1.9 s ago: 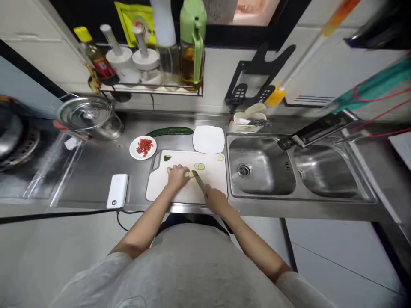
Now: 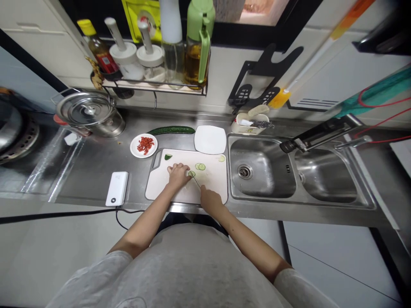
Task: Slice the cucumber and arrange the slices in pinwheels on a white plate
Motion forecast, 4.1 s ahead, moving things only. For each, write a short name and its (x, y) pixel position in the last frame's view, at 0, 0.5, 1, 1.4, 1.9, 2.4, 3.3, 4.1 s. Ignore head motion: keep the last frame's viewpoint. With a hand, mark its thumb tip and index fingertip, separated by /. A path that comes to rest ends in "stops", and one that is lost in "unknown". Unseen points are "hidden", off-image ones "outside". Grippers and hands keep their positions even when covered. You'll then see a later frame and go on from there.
black-handled kitchen knife: (200, 187) (200, 185) (202, 189) (205, 195) (206, 195) (208, 195) (211, 190) (197, 186)
thin cucumber slice: (191, 174) (191, 173) (192, 173) (193, 174) (177, 175) hidden hidden hidden
thin cucumber slice: (202, 167) (202, 167) (202, 167) (202, 167) (202, 167) (202, 167) (189, 175) (188, 176)
left hand: (191, 175)/(189, 170) (191, 175)/(189, 171) (192, 176)/(189, 171) (192, 174)/(193, 172) (174, 174)/(175, 171) (191, 171)/(191, 168) (187, 172)/(187, 174) (185, 172)/(185, 173)
right hand: (205, 195)/(202, 191) (205, 196)/(203, 190) (209, 201)/(206, 197) (213, 207)/(210, 202) (213, 208)/(210, 201) (214, 207)/(213, 202) (215, 197)/(215, 194) (203, 196)/(202, 192)

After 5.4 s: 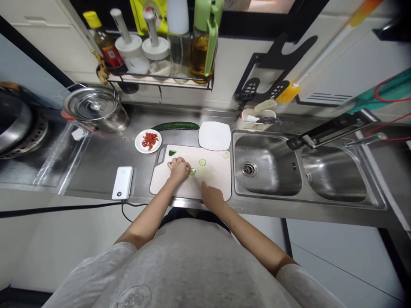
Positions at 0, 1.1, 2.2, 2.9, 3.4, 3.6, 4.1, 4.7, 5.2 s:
black-handled kitchen knife: (201, 181) (207, 191) (221, 188) (214, 185) (215, 185) (215, 185) (211, 183) (205, 181) (205, 180)
thin cucumber slice: (192, 171) (192, 170) (180, 171) hidden hidden hidden hidden hidden hidden
thin cucumber slice: (202, 163) (202, 163) (204, 162) (194, 167) stops
left hand: (189, 170)/(190, 169) (192, 169)/(191, 169) (201, 162)/(203, 159) (190, 166)/(196, 162) (192, 168)/(193, 167) (192, 169)/(196, 168) (191, 163)/(194, 164) (191, 167)/(191, 169) (190, 167)/(192, 168)
right hand: (207, 191)/(204, 187) (215, 203)/(212, 198) (226, 197)/(225, 195) (218, 192)/(218, 189) (219, 192)/(218, 189) (219, 193)/(218, 190) (216, 191)/(215, 188) (211, 189)/(208, 186) (211, 189)/(208, 185)

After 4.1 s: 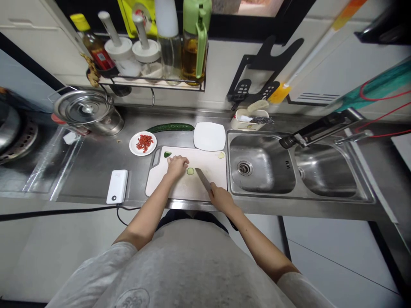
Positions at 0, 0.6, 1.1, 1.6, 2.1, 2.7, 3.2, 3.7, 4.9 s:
black-handled kitchen knife: (207, 184) (200, 182) (200, 181) (200, 180) (200, 178) (201, 180) (204, 184) (211, 195) (203, 189)
left hand: (187, 165)/(189, 165) (186, 168)/(187, 170) (186, 168)/(188, 170) (187, 168)/(189, 169) (187, 169)/(190, 168) (188, 168)/(190, 168) (188, 168)/(191, 168) (179, 163)/(181, 160) (178, 175)/(177, 170)
right hand: (212, 192)/(211, 188) (207, 190)/(204, 186) (206, 190)/(204, 186) (209, 189)/(205, 186) (208, 187)/(205, 184) (208, 189)/(204, 185) (212, 196)/(209, 191) (218, 204)/(213, 196) (203, 197)/(203, 188)

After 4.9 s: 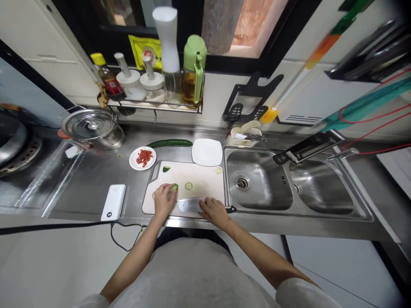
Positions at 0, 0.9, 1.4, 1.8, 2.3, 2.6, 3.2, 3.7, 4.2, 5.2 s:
square white plate: (207, 152) (207, 152) (209, 154) (200, 175) stops
thin cucumber slice: (189, 186) (191, 186) (183, 185) (174, 186) (175, 186) (175, 187) (181, 180) (184, 178) (194, 172) (198, 166)
left hand: (175, 190)/(174, 185) (188, 184)/(190, 182) (185, 184)/(185, 185) (178, 189)/(174, 190) (175, 188)/(172, 188) (172, 186)/(171, 183) (181, 181)/(179, 178) (186, 181)/(183, 175) (196, 173)/(193, 168) (199, 166)/(197, 162)
right hand: (200, 213)/(200, 203) (220, 156)/(221, 156) (220, 153)/(223, 157) (214, 174)/(219, 181) (212, 181)/(216, 187) (212, 181)/(213, 188) (185, 189)/(183, 182) (188, 183)/(186, 184) (198, 176)/(196, 177) (200, 168)/(200, 170)

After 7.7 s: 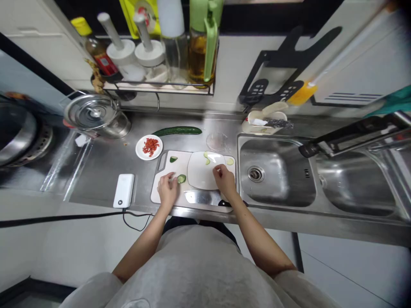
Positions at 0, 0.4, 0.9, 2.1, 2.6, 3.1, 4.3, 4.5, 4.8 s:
thin cucumber slice: (182, 178) (180, 177) (178, 178) (198, 188) (199, 191) (199, 191) (207, 158) stops
left hand: (176, 178)/(174, 173) (180, 180)/(178, 175) (177, 179)/(175, 177) (193, 182)/(197, 190) (200, 189)/(194, 187) (200, 189)/(194, 185) (205, 159)/(204, 158) stops
right hand: (215, 169)/(214, 170) (207, 180)/(207, 181) (200, 186)/(199, 186) (200, 189)/(201, 188) (202, 188)/(205, 189) (200, 190)/(203, 189) (211, 158)/(209, 158) (211, 157)/(208, 157) (212, 156)/(209, 154)

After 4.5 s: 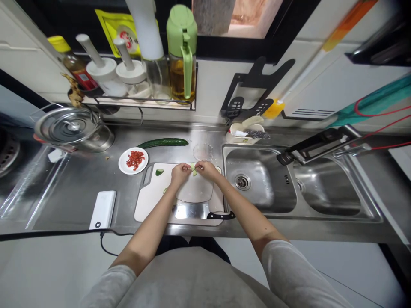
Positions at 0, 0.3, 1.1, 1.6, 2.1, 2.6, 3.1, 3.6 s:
left hand: (190, 170)/(190, 169) (189, 170)/(190, 168) (189, 172)/(191, 168) (190, 171)/(191, 169) (189, 171)/(190, 168) (189, 169)/(191, 166) (188, 167)/(192, 165) (167, 192)/(165, 186)
right hand: (197, 168)/(195, 168) (199, 167)/(196, 165) (199, 167)/(198, 166) (199, 168)/(199, 166) (201, 169)/(201, 166) (201, 169)/(201, 167) (207, 170)/(207, 169) (204, 195)/(202, 192)

